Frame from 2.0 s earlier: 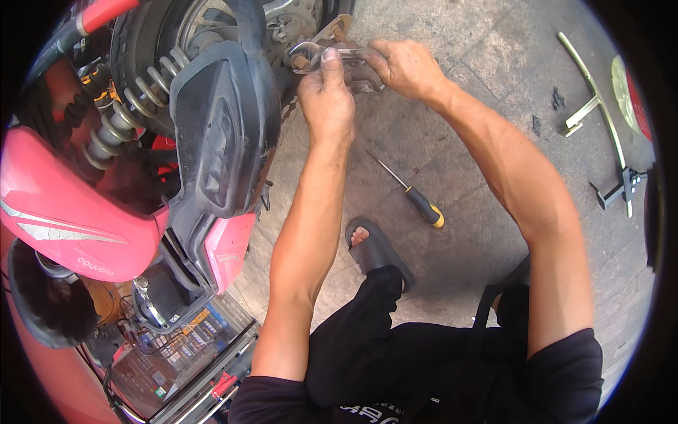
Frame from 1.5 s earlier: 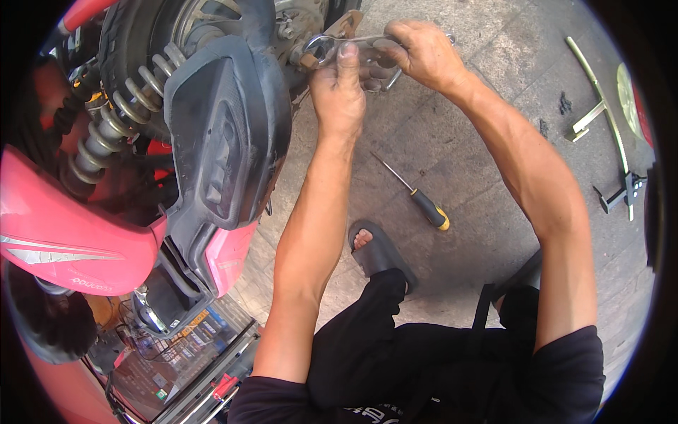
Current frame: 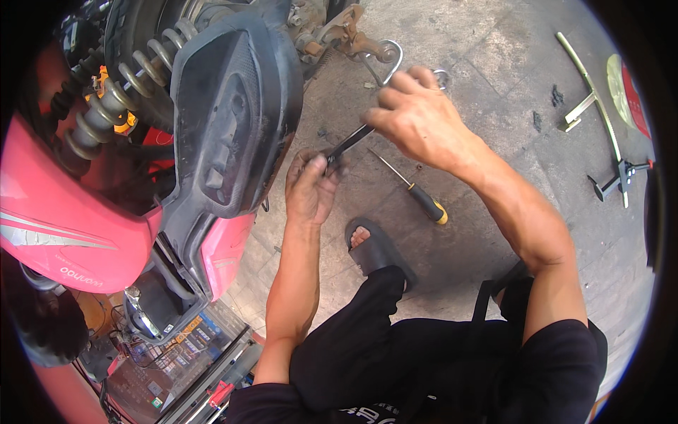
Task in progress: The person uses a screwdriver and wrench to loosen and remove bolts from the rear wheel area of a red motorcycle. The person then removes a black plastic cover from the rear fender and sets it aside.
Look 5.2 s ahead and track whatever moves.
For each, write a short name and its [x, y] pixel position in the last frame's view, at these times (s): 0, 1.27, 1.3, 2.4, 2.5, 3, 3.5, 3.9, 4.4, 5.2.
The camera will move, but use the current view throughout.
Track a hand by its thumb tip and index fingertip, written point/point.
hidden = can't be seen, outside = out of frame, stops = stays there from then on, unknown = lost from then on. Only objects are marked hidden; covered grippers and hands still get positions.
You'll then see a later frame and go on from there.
silver combination wrench: [373, 124] [333, 71] [333, 71] [332, 72] [332, 70] [339, 76] [324, 88] [298, 122] [290, 110] [339, 81]
left hand: [321, 158]/[325, 150] [268, 404]/[249, 332] [354, 346]/[357, 289] [408, 342]/[408, 301] [411, 337]/[409, 295] [50, 363]/[33, 332] [39, 272]/[26, 253] [47, 263]/[29, 248] [41, 262]/[24, 247] [39, 273]/[22, 255]
right hand: [386, 125]/[380, 118] [331, 81]/[335, 77] [332, 78]/[337, 74] [326, 71]/[346, 80] [325, 73]/[344, 81] [334, 88]/[350, 90] [326, 102]/[333, 113] [281, 140]/[277, 148] [282, 146]/[273, 156] [350, 96]/[362, 92]

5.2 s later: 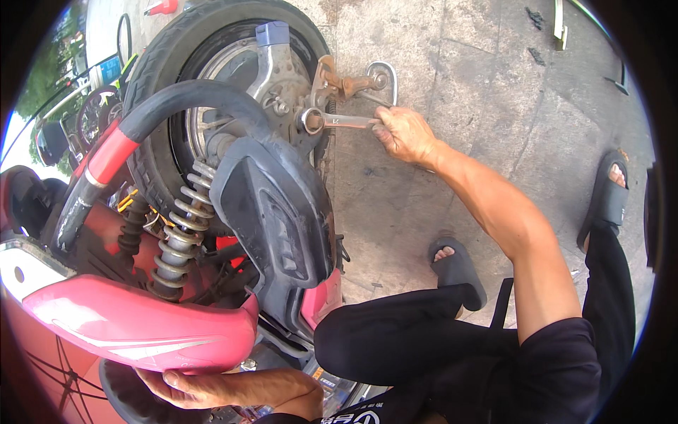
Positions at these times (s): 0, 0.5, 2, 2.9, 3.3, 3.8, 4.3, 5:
silver combination wrench: [355, 122] [352, 132] hidden hidden [415, 148] [628, 226] hidden [115, 26]
right hand: [371, 130]/[380, 120] [368, 147]/[375, 135] [359, 154]/[359, 153] [353, 169]/[347, 170] [411, 166]/[408, 180] [639, 270]/[640, 260] unknown

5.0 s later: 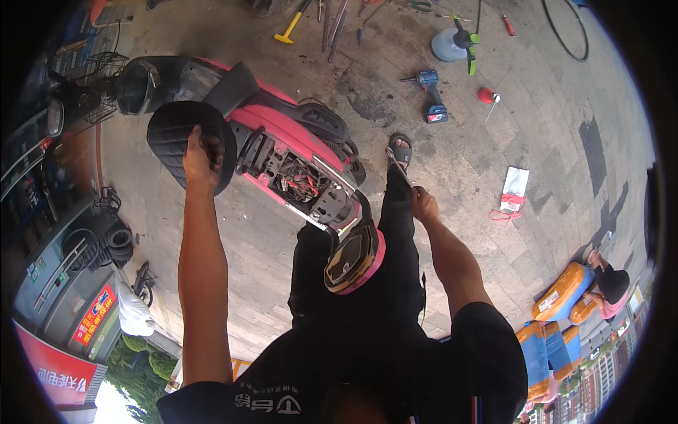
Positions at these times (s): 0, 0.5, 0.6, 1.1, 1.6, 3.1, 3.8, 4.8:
silver combination wrench: [403, 173] [375, 150] [374, 154] [367, 145] [374, 153] [352, 159] [358, 162] [356, 168]
left hand: [194, 125]/[211, 140] [167, 146]/[188, 165] [166, 143]/[186, 165] [154, 140]/[174, 164] [155, 146]/[171, 165] [154, 146]/[165, 166] [152, 149]/[163, 169] [169, 143]/[175, 163]
right hand: [413, 188]/[414, 188] [388, 157]/[392, 163] [388, 160]/[391, 166] [378, 162]/[375, 156] [380, 151]/[370, 147] [359, 166]/[353, 160] [361, 172]/[352, 157] [364, 175]/[362, 174]

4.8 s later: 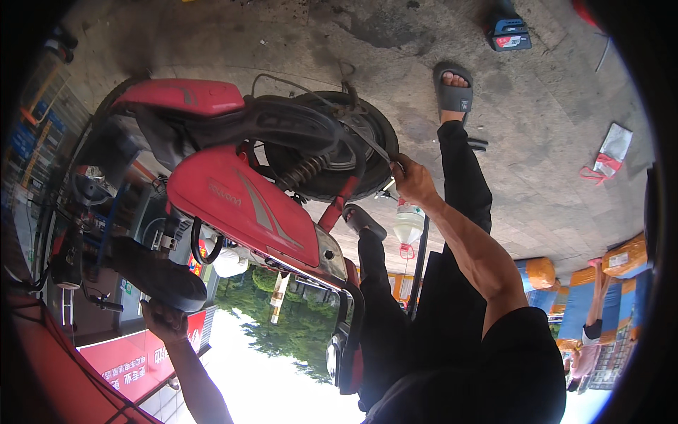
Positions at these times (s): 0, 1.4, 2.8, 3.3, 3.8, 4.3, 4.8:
silver combination wrench: [379, 151] [386, 127] [368, 154] [382, 156] [379, 147] [368, 148] [384, 161]
left hand: [140, 302]/[156, 316] [136, 298]/[152, 313] [140, 294]/[154, 306] [143, 289]/[155, 307] [141, 290]/[153, 311] [142, 290]/[153, 304] [142, 295]/[152, 297]
right hand: [392, 164]/[391, 156] [416, 147]/[403, 131] [370, 174]/[376, 154] [398, 185]/[397, 166] [395, 168]/[390, 150] [377, 176]/[378, 150] [396, 181]/[394, 172]

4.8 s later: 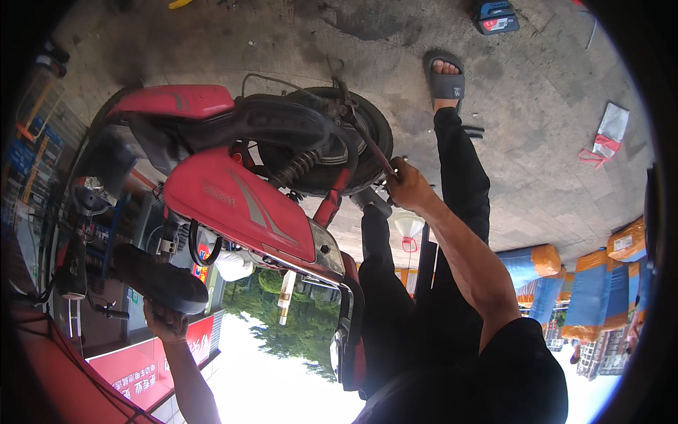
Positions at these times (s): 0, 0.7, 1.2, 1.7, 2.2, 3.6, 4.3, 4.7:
silver combination wrench: [378, 153] [378, 132] [368, 137] [364, 142] [389, 133] [375, 125] [374, 127] [372, 131]
left hand: [144, 300]/[154, 301] [142, 298]/[154, 318] [145, 299]/[159, 309] [145, 294]/[159, 310] [144, 294]/[158, 313] [142, 301]/[155, 315] [144, 298]/[156, 299] [144, 298]/[156, 289]
right hand: [391, 173]/[389, 164] [400, 151]/[386, 128] [378, 157]/[387, 149] [375, 165]/[379, 155] [413, 152]/[411, 151] [386, 132]/[393, 140] [384, 139]/[393, 146] [377, 146]/[390, 147]

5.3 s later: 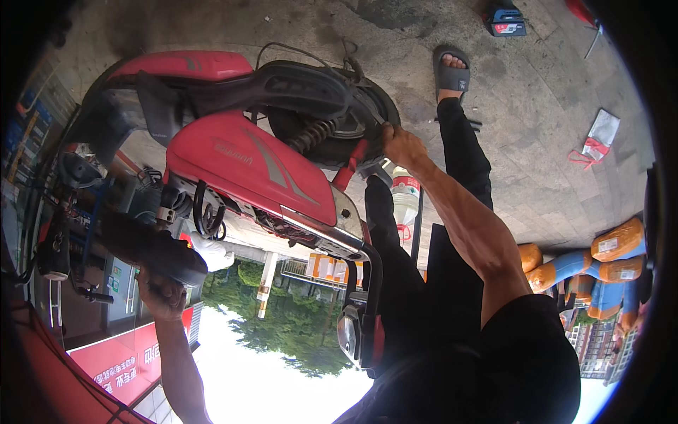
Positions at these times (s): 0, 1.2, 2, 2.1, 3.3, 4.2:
silver combination wrench: [376, 117] [392, 105] [385, 114] [386, 115] [393, 112] [407, 144]
left hand: [141, 261]/[155, 271] [132, 270]/[148, 261] [134, 270]/[149, 273] [134, 270]/[149, 271] [154, 250]/[167, 270] [137, 275]/[152, 257]
right hand: [381, 126]/[391, 133] [415, 119]/[404, 103] [400, 122]/[399, 120] [401, 121]/[402, 126] [406, 118]/[417, 131] [391, 152]/[387, 161]

